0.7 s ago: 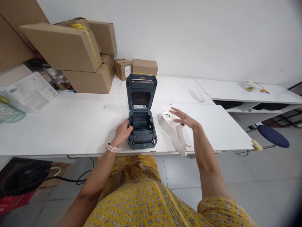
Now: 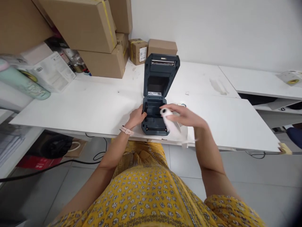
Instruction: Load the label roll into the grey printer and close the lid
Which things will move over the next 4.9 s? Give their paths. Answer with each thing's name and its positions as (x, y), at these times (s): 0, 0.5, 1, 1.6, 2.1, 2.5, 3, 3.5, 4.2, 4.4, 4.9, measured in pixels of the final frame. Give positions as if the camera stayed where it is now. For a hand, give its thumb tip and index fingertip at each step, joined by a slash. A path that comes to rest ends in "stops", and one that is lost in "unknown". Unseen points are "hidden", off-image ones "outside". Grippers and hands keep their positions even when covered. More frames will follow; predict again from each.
grey label printer with hinged lid: (156, 102) (155, 103) (156, 102) (156, 102) (156, 102) (157, 102) (156, 114) (157, 114) (157, 115) (156, 115) (158, 113)
small white paper roll: (167, 114) (153, 117) (154, 117) stops
left hand: (144, 114)/(145, 107) (145, 113)/(145, 106) (150, 114)/(153, 110) (151, 116)/(154, 112) (154, 121)/(156, 113) (161, 150)/(162, 136) (147, 132)/(140, 118) (150, 129)/(144, 117) (162, 139)/(162, 142) (151, 140)/(154, 145) (135, 113)/(138, 107)
right hand: (169, 118)/(163, 110) (152, 118)/(148, 114) (153, 117)/(151, 115) (159, 122)/(152, 112) (189, 75)/(184, 72) (191, 53)/(170, 63) (163, 123)/(172, 111) (164, 123)/(173, 113) (166, 124)/(170, 112) (159, 126)/(156, 122) (182, 118)/(176, 106)

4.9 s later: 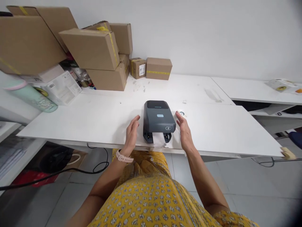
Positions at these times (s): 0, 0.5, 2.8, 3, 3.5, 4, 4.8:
grey label printer with hinged lid: (159, 120) (155, 112) (157, 112) (156, 109) stops
large white label roll: (182, 115) hidden (178, 106) (156, 116) (155, 119) stops
left hand: (137, 121)/(139, 116) (149, 118)/(144, 113) (147, 116)/(146, 107) (147, 116)/(149, 111) (147, 116)/(149, 112) (148, 115)/(149, 112) (154, 130)/(144, 119)
right hand: (181, 124)/(175, 114) (169, 82)/(176, 69) (170, 116)/(166, 104) (159, 122)/(153, 111) (154, 125)/(150, 116) (152, 127)/(149, 118) (157, 143)/(153, 137)

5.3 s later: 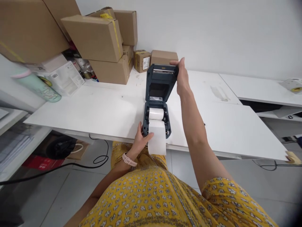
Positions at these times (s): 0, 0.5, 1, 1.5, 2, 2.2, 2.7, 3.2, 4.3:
grey label printer with hinged lid: (157, 105) (157, 116) (158, 116) (158, 117) (158, 118) (157, 118) (156, 116) (157, 117) (157, 104)
left hand: (153, 131)/(140, 120) (148, 129)/(139, 119) (151, 125)/(148, 118) (149, 131)/(144, 124) (160, 142)/(160, 141) (159, 143)/(158, 143) (139, 127)/(141, 126) (145, 128)/(142, 118) (147, 116)/(146, 111)
right hand: (189, 58)/(170, 62) (164, 128)/(162, 123) (164, 127)/(174, 119) (164, 127)/(172, 119) (165, 127)/(171, 119) (164, 127)/(168, 118) (158, 127)/(157, 124) (172, 130)/(172, 120) (170, 79)/(174, 70)

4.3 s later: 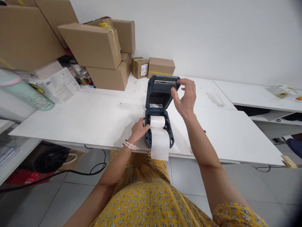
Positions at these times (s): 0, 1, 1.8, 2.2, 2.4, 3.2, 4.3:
large white label roll: (158, 122) (156, 121) (187, 119) (185, 121) stops
small white paper roll: (202, 133) (202, 133) (203, 133) (203, 133) (203, 131) (157, 127) (156, 127)
right hand: (173, 89)/(176, 80) (156, 129)/(149, 115) (186, 124)/(185, 113) (205, 134)/(204, 126) (204, 134)/(201, 130) (156, 127)/(151, 125) (157, 138)/(153, 131)

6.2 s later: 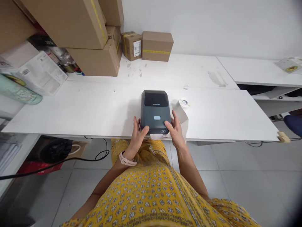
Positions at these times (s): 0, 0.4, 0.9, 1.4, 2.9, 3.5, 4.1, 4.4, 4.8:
grey label printer with hinged lid: (156, 112) (156, 112) (155, 114) (155, 113) (154, 100) stops
small white paper roll: hidden hidden hidden hidden (154, 110) (153, 114) (203, 115) (198, 115) (198, 115)
left hand: (147, 126)/(135, 115) (149, 126)/(142, 116) (162, 135)/(165, 142) (150, 142)/(150, 146) (144, 112)/(139, 100) stops

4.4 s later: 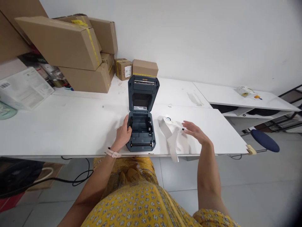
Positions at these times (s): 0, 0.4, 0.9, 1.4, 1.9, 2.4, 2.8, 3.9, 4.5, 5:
grey label printer with hinged lid: (141, 117) (141, 116) (141, 114) (141, 114) (141, 114) (141, 115) (141, 115) (141, 128) stops
large white label roll: (167, 122) (166, 121) (138, 124) (140, 124) (141, 124) (141, 124) (141, 124) hidden hidden hidden
left hand: (129, 127)/(127, 115) (129, 126)/(126, 115) (129, 127)/(125, 116) (129, 127)/(126, 116) (129, 126)/(127, 117) (130, 127)/(129, 119) (136, 140)/(128, 128) (134, 138)/(131, 128) (131, 153)/(130, 152) (142, 159)/(142, 161)
right hand: (183, 130)/(182, 122) (167, 126)/(164, 116) (138, 132)/(136, 119) (133, 132)/(133, 120) (134, 151)/(134, 136) (133, 152)/(133, 138) (158, 116)/(155, 109) (149, 139)/(157, 129) (149, 140)/(155, 129) (148, 141)/(154, 129)

